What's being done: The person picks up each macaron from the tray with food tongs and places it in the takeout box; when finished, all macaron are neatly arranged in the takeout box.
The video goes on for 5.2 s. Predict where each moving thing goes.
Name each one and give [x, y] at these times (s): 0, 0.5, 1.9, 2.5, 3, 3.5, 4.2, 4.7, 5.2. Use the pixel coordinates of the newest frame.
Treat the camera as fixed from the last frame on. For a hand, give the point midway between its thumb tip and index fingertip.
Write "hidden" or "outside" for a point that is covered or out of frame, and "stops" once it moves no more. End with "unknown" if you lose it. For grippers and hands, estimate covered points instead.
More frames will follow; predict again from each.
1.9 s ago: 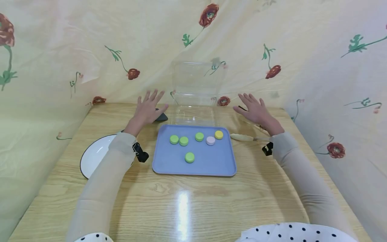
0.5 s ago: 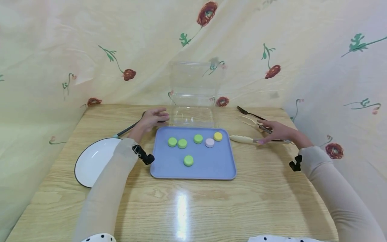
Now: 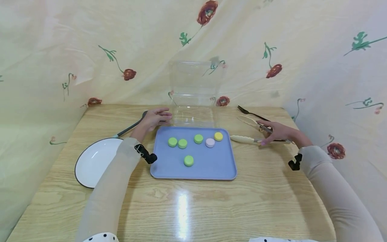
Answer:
food tongs with cream tips: [258, 134] [258, 133] [233, 124] [228, 138] [237, 138] [241, 137] [240, 136] stops
right hand: [265, 132] [265, 132] [243, 125] [237, 137] [248, 138] [252, 136] [250, 136] [252, 134] [253, 133]

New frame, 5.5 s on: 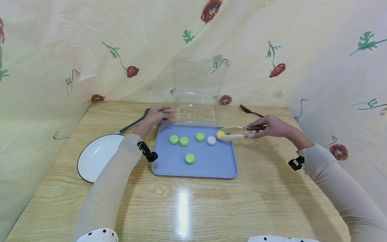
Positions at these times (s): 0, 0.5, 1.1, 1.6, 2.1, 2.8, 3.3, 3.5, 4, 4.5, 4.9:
food tongs with cream tips: [243, 132] [244, 129] [241, 116] [226, 106] [210, 100] [201, 100] [199, 102] stops
yellow macaron: [221, 134] [221, 132] [216, 115] [202, 103] [187, 95] [182, 98] [182, 101] [183, 103] [182, 106] stops
right hand: [256, 132] [258, 129] [254, 116] [240, 107] [222, 101] [212, 102] [211, 104] [211, 104] [210, 106] [210, 106] [212, 104]

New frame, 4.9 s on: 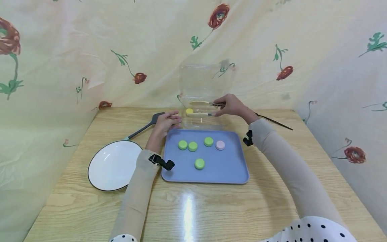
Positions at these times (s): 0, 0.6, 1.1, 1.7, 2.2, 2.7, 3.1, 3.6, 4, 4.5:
food tongs with cream tips: [207, 108] [225, 116] [239, 127] [241, 140] [241, 142] [241, 142] [241, 142] [241, 142] [241, 142] [239, 137]
right hand: [220, 109] [237, 117] [251, 129] [253, 140] [254, 142] [253, 142] [253, 142] [253, 141] [253, 141] [252, 137]

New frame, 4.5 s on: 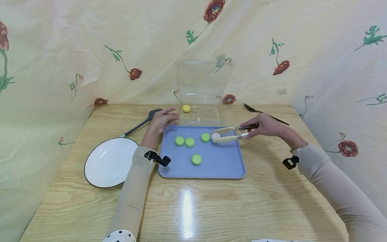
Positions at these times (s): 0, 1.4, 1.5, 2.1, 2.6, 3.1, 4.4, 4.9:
food tongs with cream tips: [236, 132] [218, 105] [217, 104] [211, 104] [208, 104] [208, 104] [214, 103] [214, 103]
pale pink macaron: [216, 136] [204, 105] [202, 104] [198, 104] stops
right hand: [249, 132] [231, 105] [230, 105] [223, 104] [219, 105] [219, 105] [225, 102] [226, 104]

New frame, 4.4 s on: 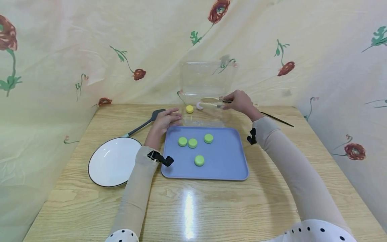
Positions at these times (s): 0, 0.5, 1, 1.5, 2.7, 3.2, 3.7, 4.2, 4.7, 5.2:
food tongs with cream tips: [218, 104] [217, 104] [219, 117] [224, 136] [221, 152] [220, 150] [220, 149] [220, 148] [223, 140] [225, 131]
green macaron: [200, 160] [200, 160] [200, 160] [200, 160] [200, 160] [199, 158] [199, 156] [199, 155] [201, 147] [202, 134]
right hand: [229, 103] [230, 105] [233, 118] [236, 136] [233, 150] [232, 149] [232, 148] [232, 147] [235, 140] [238, 131]

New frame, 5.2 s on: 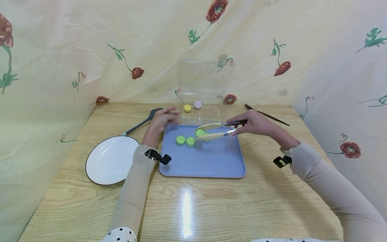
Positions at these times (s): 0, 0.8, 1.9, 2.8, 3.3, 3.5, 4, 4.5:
food tongs with cream tips: [223, 130] [219, 112] [206, 108] [201, 109] [204, 107] [208, 107] [222, 110] [229, 124]
green macaron: [200, 133] [199, 112] [193, 109] [191, 113] stops
right hand: [235, 129] [231, 112] [218, 108] [212, 109] [216, 107] [220, 107] [233, 112] [240, 125]

